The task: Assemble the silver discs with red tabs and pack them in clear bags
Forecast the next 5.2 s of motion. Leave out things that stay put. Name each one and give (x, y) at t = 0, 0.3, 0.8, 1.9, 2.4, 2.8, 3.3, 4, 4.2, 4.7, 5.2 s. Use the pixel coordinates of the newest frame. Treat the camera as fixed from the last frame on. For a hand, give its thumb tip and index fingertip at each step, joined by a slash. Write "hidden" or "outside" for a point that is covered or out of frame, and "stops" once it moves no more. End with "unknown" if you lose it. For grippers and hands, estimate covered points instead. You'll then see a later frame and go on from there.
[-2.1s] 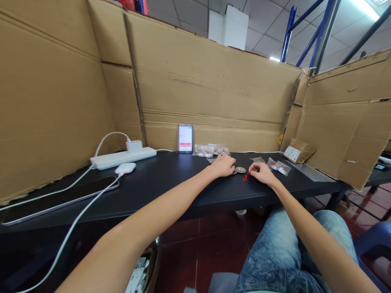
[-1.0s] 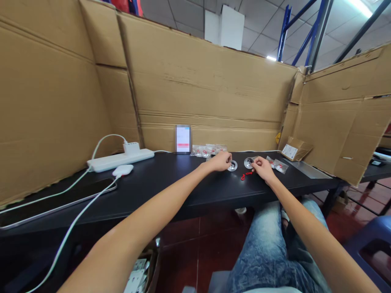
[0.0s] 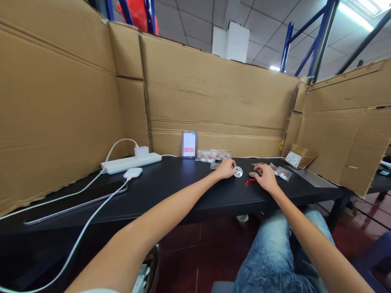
silver disc: (238, 172) (238, 172) (242, 173) (244, 174) (244, 174) (245, 175) (246, 174) (245, 175) (244, 175) (244, 176) (241, 173)
left hand: (235, 171)/(236, 170) (235, 171)/(236, 170) (241, 171)/(241, 171) (250, 173)/(248, 174) (251, 172)/(248, 173) (251, 173)/(249, 175) (251, 173)/(250, 173) (248, 176)/(246, 172) (248, 175)/(247, 173) (247, 175)/(246, 173) (243, 172)/(243, 171)
right hand: (255, 174)/(253, 172) (250, 184)/(244, 182) (254, 171)/(253, 173) (251, 176)/(250, 176) (251, 176)/(248, 176) (252, 175)/(249, 176) (252, 175)/(249, 176) (247, 178)/(246, 176) stops

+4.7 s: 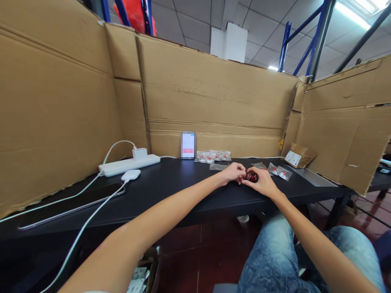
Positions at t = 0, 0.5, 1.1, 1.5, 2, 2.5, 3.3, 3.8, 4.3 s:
silver disc: (252, 177) (252, 177) (252, 177) (252, 177) (252, 177) (247, 177) (247, 171) (248, 169) (251, 171)
red tab: (249, 176) (247, 174) (248, 173) (255, 177) (257, 173) (249, 178) (255, 171) stops
left hand: (246, 175)/(245, 173) (243, 172)/(242, 171) (246, 177)/(247, 173) (237, 172)/(238, 172) (240, 173)/(239, 173) (248, 181)/(246, 177) (244, 172)/(245, 172) (251, 171)/(250, 173) (254, 172)/(253, 174)
right hand: (244, 181)/(246, 174) (245, 180)/(247, 174) (247, 180)/(245, 170) (254, 179)/(251, 180) (257, 173)/(254, 174) (251, 176)/(249, 178) (254, 172)/(250, 170) (254, 172)/(250, 172) (254, 173)/(252, 174)

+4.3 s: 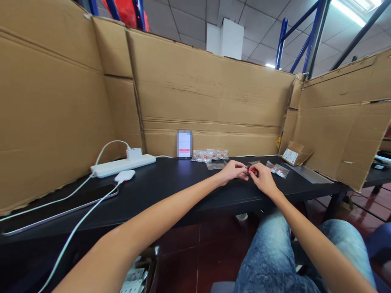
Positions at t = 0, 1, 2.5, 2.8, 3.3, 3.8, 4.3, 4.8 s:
silver disc: hidden hidden hidden (237, 175) (240, 172) (246, 170) stops
silver disc: (247, 169) (245, 173) (252, 172) (255, 171) (256, 170) (250, 170) stops
left hand: (251, 171)/(250, 172) (246, 174)/(246, 174) (245, 171)/(246, 172) (238, 173)/(237, 171) (242, 172)/(240, 169) (247, 168)/(249, 170) (250, 168)/(250, 168) (249, 169)/(249, 167)
right hand: (251, 171)/(249, 172) (250, 174)/(247, 174) (253, 173)/(252, 170) (252, 170)/(251, 170) (255, 165)/(252, 168) (248, 174)/(247, 166) (250, 173)/(248, 161) (250, 172)/(251, 172)

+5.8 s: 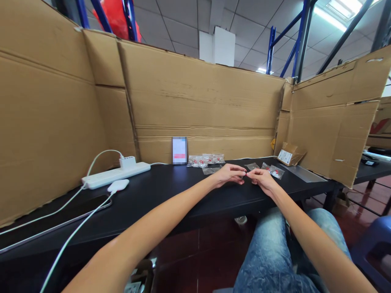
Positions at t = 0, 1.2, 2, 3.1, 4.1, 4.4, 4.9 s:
silver disc: (246, 174) (247, 173) (241, 188) (243, 187) (236, 185) (236, 182) (240, 177)
silver disc: (246, 175) (248, 174) (242, 188) (244, 188) (237, 186) (237, 183) (240, 178)
red tab: (248, 174) (250, 173) hidden hidden (240, 185) (240, 182) (243, 178)
left hand: (247, 174)/(247, 172) (249, 174)/(250, 173) (246, 183)/(245, 184) (246, 184)/(247, 182) (240, 180)/(244, 182) (240, 177)/(241, 183) (240, 167)/(242, 179)
right hand: (248, 175)/(248, 176) (247, 171)/(253, 175) (244, 189)/(235, 187) (246, 186)/(243, 183) (243, 185)/(240, 184) (240, 182)/(239, 181) (243, 179)/(244, 180)

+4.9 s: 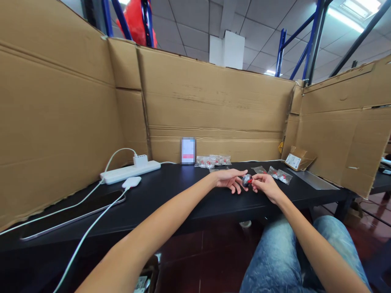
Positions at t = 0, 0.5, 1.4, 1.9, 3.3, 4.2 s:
clear plastic bag: (218, 169) (218, 169) (235, 176) (241, 177) (243, 184) (242, 181)
left hand: (248, 170)/(249, 182) (220, 168)/(216, 170) (239, 177)/(237, 173) (245, 180)/(244, 176) (252, 182)/(250, 178) (250, 171)/(245, 168)
right hand: (251, 182)/(251, 183) (253, 179)/(255, 182) (253, 178)/(254, 179) (257, 176)/(257, 177) (251, 181)/(250, 179) (253, 176)/(254, 177)

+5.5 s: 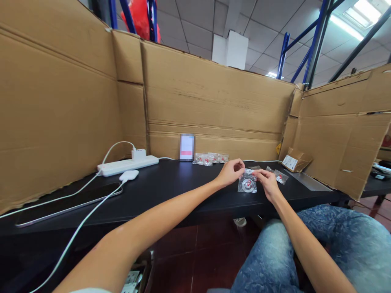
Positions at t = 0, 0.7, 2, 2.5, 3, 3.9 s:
silver disc: (247, 185) (249, 190) (223, 162) (226, 160) stops
silver disc: (248, 186) (249, 191) (224, 163) (226, 161) stops
red tab: (248, 184) (249, 188) (226, 162) (228, 160) stops
clear plastic bag: (247, 181) (249, 188) (224, 162) (227, 160) stops
left hand: (245, 170)/(244, 169) (251, 177)/(244, 185) (225, 155)/(224, 158) unknown
right hand: (254, 172)/(254, 174) (249, 176)/(250, 177) (259, 178)/(261, 180) (257, 176)/(259, 180) (257, 178)/(258, 175) (258, 171)/(262, 163)

